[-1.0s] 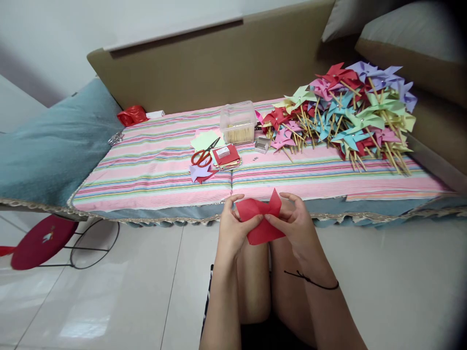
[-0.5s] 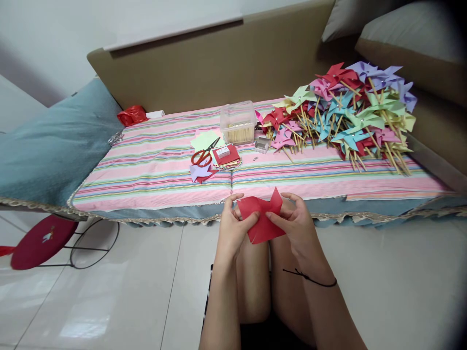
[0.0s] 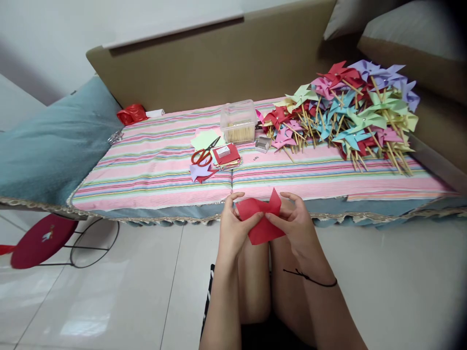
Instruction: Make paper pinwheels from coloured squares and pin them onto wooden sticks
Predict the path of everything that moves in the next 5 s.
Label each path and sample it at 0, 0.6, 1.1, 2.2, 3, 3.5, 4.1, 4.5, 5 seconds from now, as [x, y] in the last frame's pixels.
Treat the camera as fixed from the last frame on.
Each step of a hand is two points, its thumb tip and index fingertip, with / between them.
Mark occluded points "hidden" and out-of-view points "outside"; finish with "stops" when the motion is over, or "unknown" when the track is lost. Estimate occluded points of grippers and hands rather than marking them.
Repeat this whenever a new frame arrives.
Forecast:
left hand: [264, 212]/[245, 195] [255, 208]/[243, 196] [263, 212]/[247, 209] [268, 214]/[247, 204] [268, 212]/[251, 205] [268, 213]/[251, 204] [264, 211]/[243, 202] stops

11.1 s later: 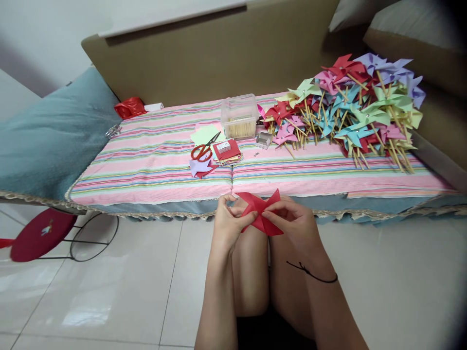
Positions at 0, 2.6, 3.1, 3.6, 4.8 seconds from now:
red paper pinwheel: [260, 212] [261, 212] [260, 209] [257, 199] [245, 133]
left hand: [260, 212]/[235, 202] [262, 211]/[240, 196] [260, 208]/[237, 196] [258, 198]/[238, 190] [243, 131]/[227, 134]

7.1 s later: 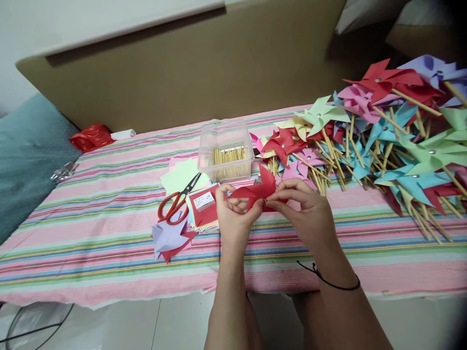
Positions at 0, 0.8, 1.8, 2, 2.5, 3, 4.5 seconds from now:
red paper pinwheel: [261, 195] [262, 196] [262, 196] [264, 197] [268, 202] [269, 205] [222, 202]
left hand: [264, 199]/[236, 193] [264, 199]/[235, 191] [263, 200]/[235, 194] [264, 201]/[236, 193] [266, 204]/[239, 193] [268, 206]/[240, 192] [219, 199]/[202, 192]
right hand: [267, 199]/[266, 201] [268, 199]/[267, 202] [266, 199]/[268, 201] [264, 201]/[283, 189] [268, 202]/[288, 174] [269, 203]/[283, 174] [237, 159]/[241, 151]

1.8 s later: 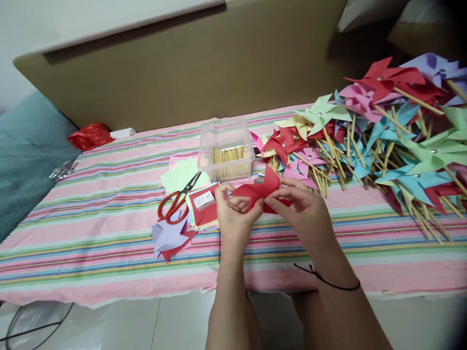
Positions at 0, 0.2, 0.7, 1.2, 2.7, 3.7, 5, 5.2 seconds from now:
red paper pinwheel: [263, 195] [264, 196] [269, 201] [269, 204] [222, 201] [205, 203] [238, 200] [241, 201]
left hand: [263, 199]/[235, 193] [265, 200]/[236, 192] [267, 203]/[239, 192] [268, 205]/[240, 191] [219, 198]/[202, 191] [199, 197]/[186, 187] [242, 193]/[222, 171] [245, 194]/[223, 171]
right hand: [267, 198]/[269, 200] [265, 200]/[283, 188] [269, 201]/[288, 173] [270, 202]/[284, 173] [237, 158]/[241, 150] [224, 149]/[228, 142] [275, 204]/[265, 203] [275, 204]/[265, 204]

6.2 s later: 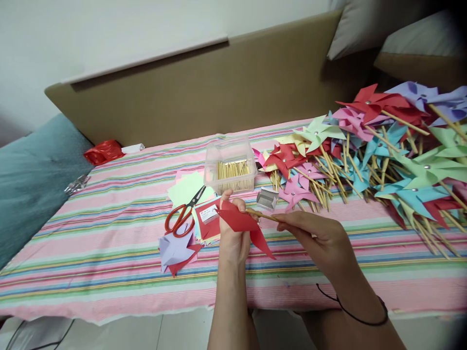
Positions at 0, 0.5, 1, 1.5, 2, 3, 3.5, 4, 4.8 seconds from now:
red paper pinwheel: [242, 221] [244, 220] [248, 225] [254, 205] [243, 185] [247, 184] [256, 178] stops
wooden stick: [263, 215] [264, 215] [265, 220] [277, 223] [266, 210] [269, 211] [275, 205] stops
small metal pin: hidden hidden hidden hidden [244, 184] [247, 184] [256, 177] stops
left hand: [251, 211]/[231, 191] [253, 212]/[230, 190] [246, 213]/[231, 196] [250, 204]/[227, 194] [224, 196]/[216, 197] [255, 200]/[243, 198] [248, 199]/[247, 205] [258, 203]/[257, 209] [249, 197]/[254, 206]
right hand: [285, 222]/[270, 216] [285, 222]/[272, 216] [286, 226]/[271, 221] [275, 223]/[267, 227] [276, 224]/[274, 229] [276, 222]/[275, 225] [281, 219]/[279, 221] stops

